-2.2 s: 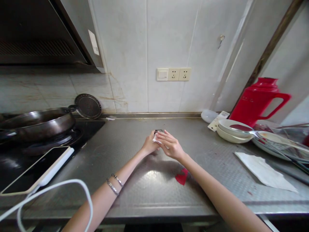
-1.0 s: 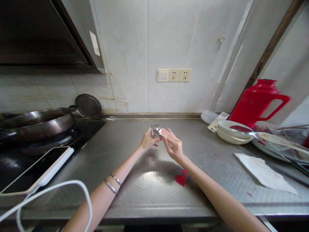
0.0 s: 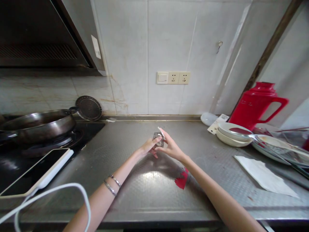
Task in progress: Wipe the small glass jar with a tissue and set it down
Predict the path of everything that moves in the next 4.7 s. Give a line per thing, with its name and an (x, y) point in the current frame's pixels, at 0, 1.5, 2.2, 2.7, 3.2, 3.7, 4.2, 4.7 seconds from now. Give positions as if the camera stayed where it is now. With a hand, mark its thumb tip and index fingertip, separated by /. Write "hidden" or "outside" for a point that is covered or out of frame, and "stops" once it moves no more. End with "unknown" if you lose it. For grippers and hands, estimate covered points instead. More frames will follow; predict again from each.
small folded white tissue: (161, 131) (156, 137) (155, 140) (159, 137) (157, 140) (160, 135) (162, 131) (165, 131)
left hand: (162, 137)/(163, 144) (166, 147)/(159, 135) (166, 146)/(161, 136) unknown
right hand: (156, 149)/(159, 129) (160, 143)/(153, 136) (159, 146)/(153, 139) (163, 143)/(157, 137) (161, 145)/(155, 139) (164, 143)/(158, 136) (162, 138)/(160, 131) (162, 135)/(160, 134)

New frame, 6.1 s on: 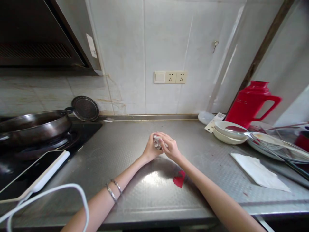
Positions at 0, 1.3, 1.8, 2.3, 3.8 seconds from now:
small folded white tissue: (156, 138) (163, 134) (154, 140) (157, 138) (155, 149)
right hand: (161, 140)/(154, 136) (167, 135)/(161, 139) (158, 145)/(152, 141) (160, 141)/(154, 137) (161, 155)/(153, 148)

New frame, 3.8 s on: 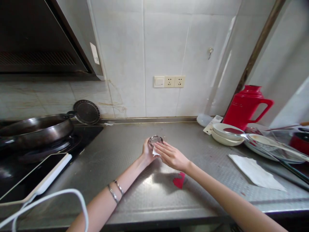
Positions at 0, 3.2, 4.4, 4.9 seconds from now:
small glass jar: (155, 142) hidden (158, 149) (160, 143)
small folded white tissue: (155, 151) (161, 147) (157, 143) (154, 151)
right hand: (161, 157)/(154, 150) (166, 155)/(159, 146) (162, 147)/(155, 143) (160, 157)/(153, 150)

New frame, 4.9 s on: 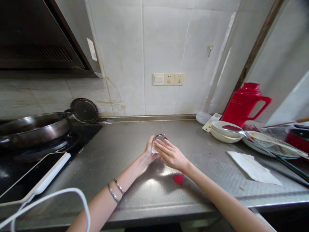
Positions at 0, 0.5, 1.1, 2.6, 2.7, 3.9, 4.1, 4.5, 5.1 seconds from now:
small glass jar: (160, 140) (156, 141) (159, 146) (155, 139) stops
small folded white tissue: (154, 148) (160, 145) (161, 134) (152, 144) (153, 144) (160, 143) (164, 139) (164, 131) (165, 132)
left hand: (154, 137)/(161, 141) (153, 136)/(161, 139) (156, 136)/(164, 142) (150, 135)/(158, 138) (150, 135)/(158, 138) (148, 133)/(158, 136) stops
right hand: (161, 155)/(153, 148) (166, 152)/(158, 144) (163, 138)/(156, 133) (152, 160)/(149, 143) (152, 161)/(149, 144) (163, 150)/(155, 145) (168, 136)/(165, 134) (165, 131)/(163, 131) (165, 132)/(165, 138)

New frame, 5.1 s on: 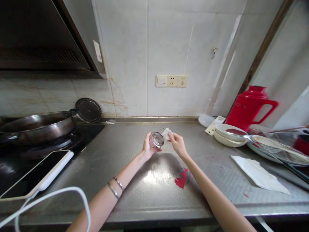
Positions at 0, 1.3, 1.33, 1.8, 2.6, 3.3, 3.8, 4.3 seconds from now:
small glass jar: (156, 140) (163, 143) (163, 143) (162, 141) (164, 142) (166, 142) (164, 143) (167, 140)
left hand: (151, 133)/(159, 137) (169, 152)/(160, 131) (169, 152)/(159, 131) (168, 147)/(156, 131) (170, 151)/(161, 137) (169, 150)/(162, 136) (169, 151)/(163, 138) (170, 150)/(163, 134)
right hand: (168, 134)/(167, 139) (168, 134)/(159, 138) (169, 134)/(159, 137) (167, 135)/(160, 136) (170, 135)/(164, 136) (170, 135)/(167, 137) unknown

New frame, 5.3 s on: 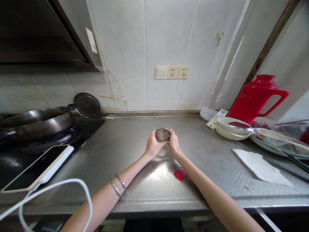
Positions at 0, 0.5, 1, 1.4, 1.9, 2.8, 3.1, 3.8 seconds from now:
left hand: (169, 142)/(159, 131) (169, 146)/(164, 131) (167, 146)/(161, 132) (169, 147)/(159, 130) (170, 148)/(165, 132) (169, 144)/(162, 128) (170, 149)/(164, 131) (168, 143)/(154, 128)

